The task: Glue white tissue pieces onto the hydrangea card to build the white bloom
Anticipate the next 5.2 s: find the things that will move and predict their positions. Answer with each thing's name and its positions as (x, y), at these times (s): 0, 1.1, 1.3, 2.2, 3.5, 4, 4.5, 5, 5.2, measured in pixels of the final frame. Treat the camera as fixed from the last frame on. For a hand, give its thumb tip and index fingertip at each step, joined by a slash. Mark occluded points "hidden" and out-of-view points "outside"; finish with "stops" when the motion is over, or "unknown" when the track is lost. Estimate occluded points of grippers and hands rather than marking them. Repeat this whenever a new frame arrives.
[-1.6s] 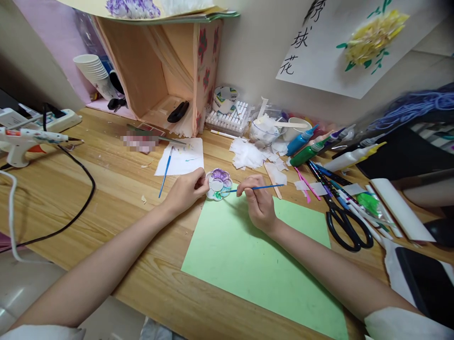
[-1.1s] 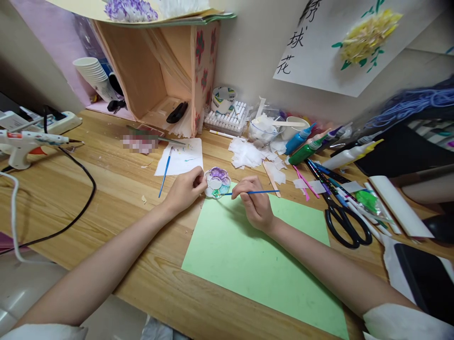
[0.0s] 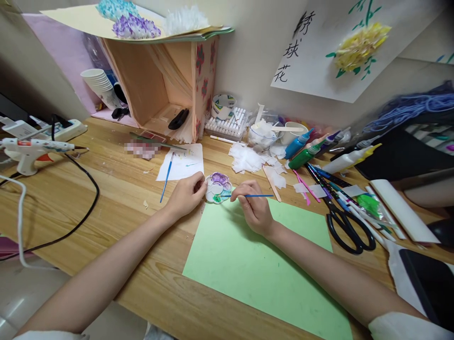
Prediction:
long thin blue paintbrush: (248, 195) (253, 196) (248, 195) (250, 191) (254, 193) (249, 190) (246, 194) (247, 190) (253, 180)
right hand: (242, 196)/(233, 204) (247, 197)/(236, 204) (245, 197)/(236, 204) (244, 193)/(236, 202) (248, 194)/(238, 203) (245, 191)/(237, 200) (243, 193)/(235, 201) (244, 190)/(234, 200) (250, 179)/(240, 186)

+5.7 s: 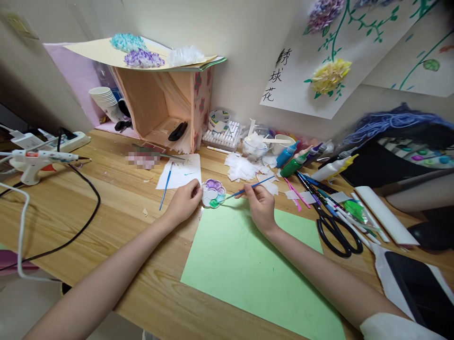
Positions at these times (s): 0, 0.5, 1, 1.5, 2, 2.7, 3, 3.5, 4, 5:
small flower-shaped paint palette: (214, 194) (213, 193) (210, 191) (210, 187) (209, 184) (209, 185) (209, 183) (208, 183) (205, 181) (185, 172)
left hand: (203, 188)/(200, 196) (203, 189)/(200, 196) (202, 187)/(198, 193) (202, 183)/(197, 190) (199, 182)/(195, 188) (200, 181)/(195, 188) (200, 181)/(195, 188) (199, 180)/(193, 187) (197, 179)/(192, 187) (176, 172)/(173, 178)
right hand: (245, 185)/(240, 190) (249, 185)/(241, 190) (246, 191)/(235, 197) (245, 192)/(233, 195) (251, 193)/(239, 197) (255, 187)/(246, 189) (251, 181)/(244, 186) (253, 181)/(246, 185) (253, 182)/(242, 184) (249, 187)/(244, 185)

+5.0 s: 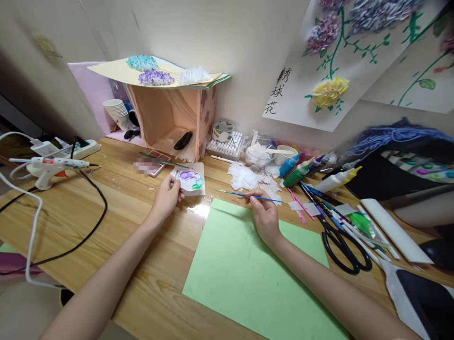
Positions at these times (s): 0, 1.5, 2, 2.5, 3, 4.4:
small flower-shaped paint palette: (189, 180) (199, 186) stops
long thin blue paintbrush: (252, 196) (246, 192) (244, 174) (242, 179) (254, 167) (248, 40)
left hand: (181, 180)/(178, 186) (192, 184)/(186, 190) (190, 185)/(185, 190) stops
right hand: (252, 197)/(248, 194) (245, 204)/(252, 198) (242, 183)/(241, 185) (240, 188)/(237, 188) (254, 189)/(240, 184) (228, 85)/(221, 81)

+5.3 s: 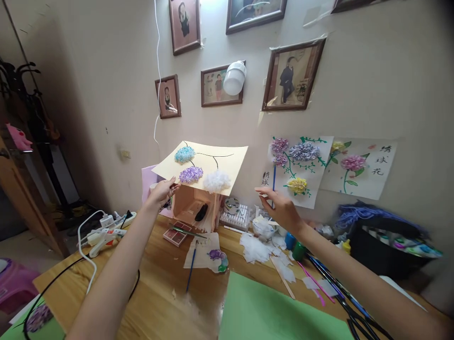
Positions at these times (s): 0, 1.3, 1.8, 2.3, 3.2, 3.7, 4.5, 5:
small flower-shaped paint palette: (217, 261) (217, 261) (217, 261) (217, 261) (222, 260) (220, 258) (212, 267) (217, 275)
long thin blue paintbrush: (274, 181) outside outside (357, 313) (356, 319) (355, 317) (363, 322) (351, 300)
cream hydrangea card with tissue blooms: (204, 167) (291, 297) (291, 304) (285, 294) stops
left hand: (176, 179)/(178, 180) (248, 273)/(247, 281) (248, 282)/(249, 291) unknown
right hand: (263, 197)/(256, 192) outside outside outside/(334, 333) outside/(334, 335) outside/(333, 334) outside (345, 327)/(338, 327)

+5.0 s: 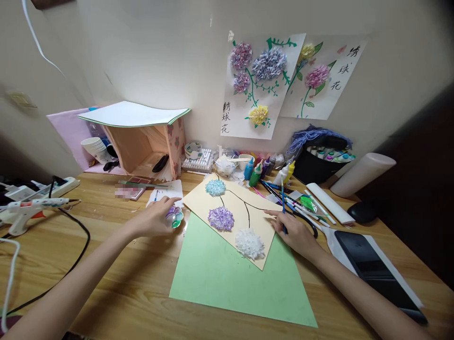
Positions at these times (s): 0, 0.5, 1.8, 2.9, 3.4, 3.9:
small flower-shaped paint palette: (174, 217) (166, 224) (166, 223) (217, 219) (214, 223) (214, 224)
long thin blue paintbrush: (283, 205) (283, 204) (277, 212) (285, 220) (275, 219) (259, 228)
cream hydrangea card with tissue blooms: (233, 215) (235, 215) (222, 212) stops
left hand: (174, 225)/(182, 200) (187, 196)/(187, 199) (168, 243)/(166, 206) (220, 233)/(218, 203) (217, 237)/(214, 207) (218, 239)/(215, 207)
right hand: (275, 223)/(271, 224) (275, 226)/(271, 229) (274, 232)/(279, 240) (292, 235)/(275, 209) (293, 224)/(267, 224) (262, 230)/(256, 239)

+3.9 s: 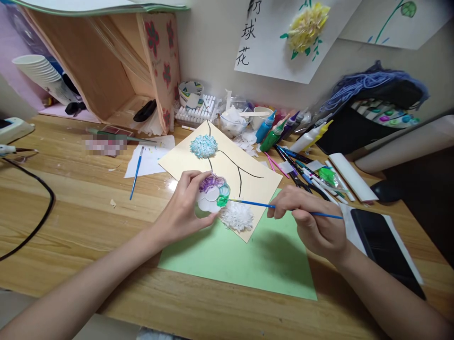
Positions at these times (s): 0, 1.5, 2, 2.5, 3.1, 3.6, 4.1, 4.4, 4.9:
small flower-shaped paint palette: (213, 194) (193, 172) (195, 173) (194, 173) (194, 173) (194, 172) (195, 172) (195, 172) (198, 175)
long thin blue paintbrush: (287, 209) (268, 179) (268, 176) (280, 189) (276, 190) (283, 188) stops
left hand: (217, 211)/(216, 173) (203, 187)/(191, 153) (203, 190)/(190, 153) (201, 190)/(186, 153) (203, 190)/(188, 153) (203, 187)/(189, 154) (202, 187)/(190, 154) (202, 187)/(191, 154) (205, 190)/(194, 156)
right hand: (297, 214)/(276, 221) (295, 163)/(287, 177) (271, 175)/(267, 177) (277, 191)/(266, 193) (274, 191)/(263, 194) (283, 188)/(271, 192) stops

